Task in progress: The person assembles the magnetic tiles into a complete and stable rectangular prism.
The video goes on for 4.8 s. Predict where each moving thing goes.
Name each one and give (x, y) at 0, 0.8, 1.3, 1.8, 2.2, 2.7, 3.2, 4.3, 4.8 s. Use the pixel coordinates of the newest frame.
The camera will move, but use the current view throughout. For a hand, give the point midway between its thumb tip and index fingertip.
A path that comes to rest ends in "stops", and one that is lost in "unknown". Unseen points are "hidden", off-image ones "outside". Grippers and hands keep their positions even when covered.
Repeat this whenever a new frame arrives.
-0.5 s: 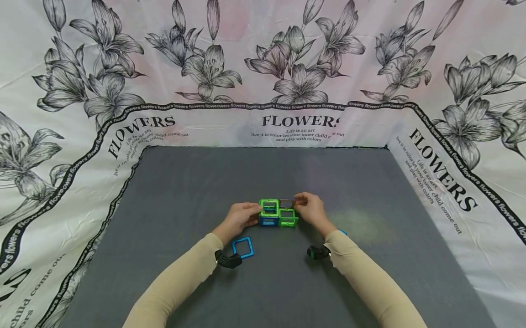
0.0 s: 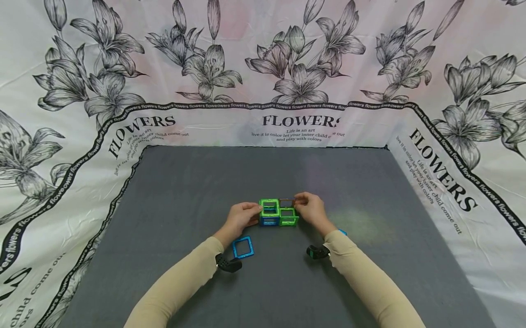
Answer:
left hand: (265, 206) (267, 210) (267, 211) (273, 200) (280, 201) (279, 201) (278, 201) (270, 208) (270, 210)

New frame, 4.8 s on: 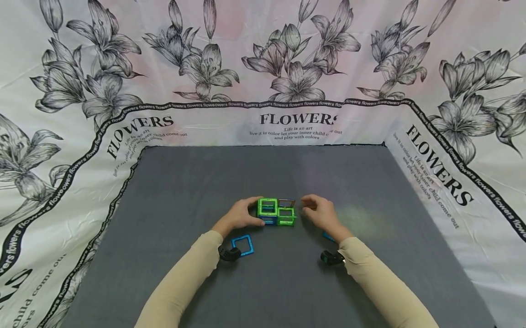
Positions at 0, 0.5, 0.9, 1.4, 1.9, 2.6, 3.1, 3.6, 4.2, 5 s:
blue square magnetic tile: (330, 237) (331, 231) (332, 231) (329, 232) (320, 223) (295, 206) (288, 206) stops
right hand: (306, 204) (325, 227) (334, 232) (330, 228) (320, 219) (296, 208) (291, 209) stops

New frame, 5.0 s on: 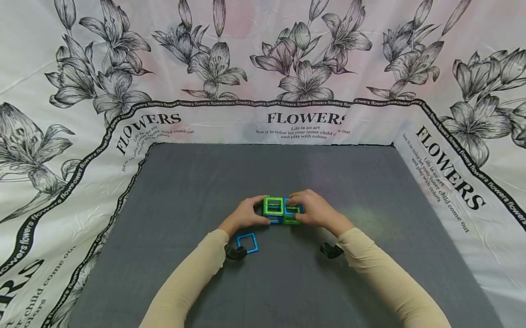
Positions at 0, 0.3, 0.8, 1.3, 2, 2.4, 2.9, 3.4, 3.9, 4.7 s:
blue square magnetic tile: (247, 243) (247, 243) (247, 243) (247, 244) (246, 245) (254, 249) (264, 255) (272, 250) (275, 245) (284, 238)
right hand: (294, 209) (287, 210) (269, 238) (258, 251) (250, 251) (256, 252) (266, 257) (275, 250) (277, 245) (285, 236)

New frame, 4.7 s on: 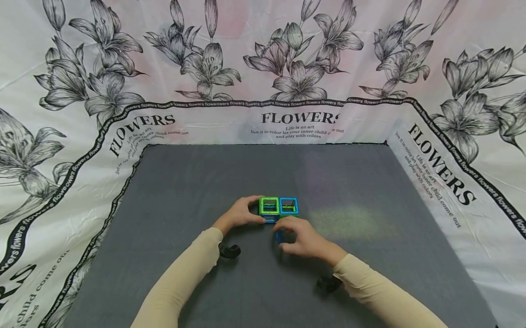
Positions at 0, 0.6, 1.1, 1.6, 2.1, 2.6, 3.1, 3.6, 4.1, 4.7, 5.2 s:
blue square magnetic tile: (279, 237) (302, 202) (308, 203) (302, 207) (299, 208) (298, 210) (298, 210) (298, 210) hidden hidden hidden
right hand: (281, 235) (303, 201) (312, 199) (304, 203) (303, 203) (302, 202) (302, 201) (301, 200) (300, 201) stops

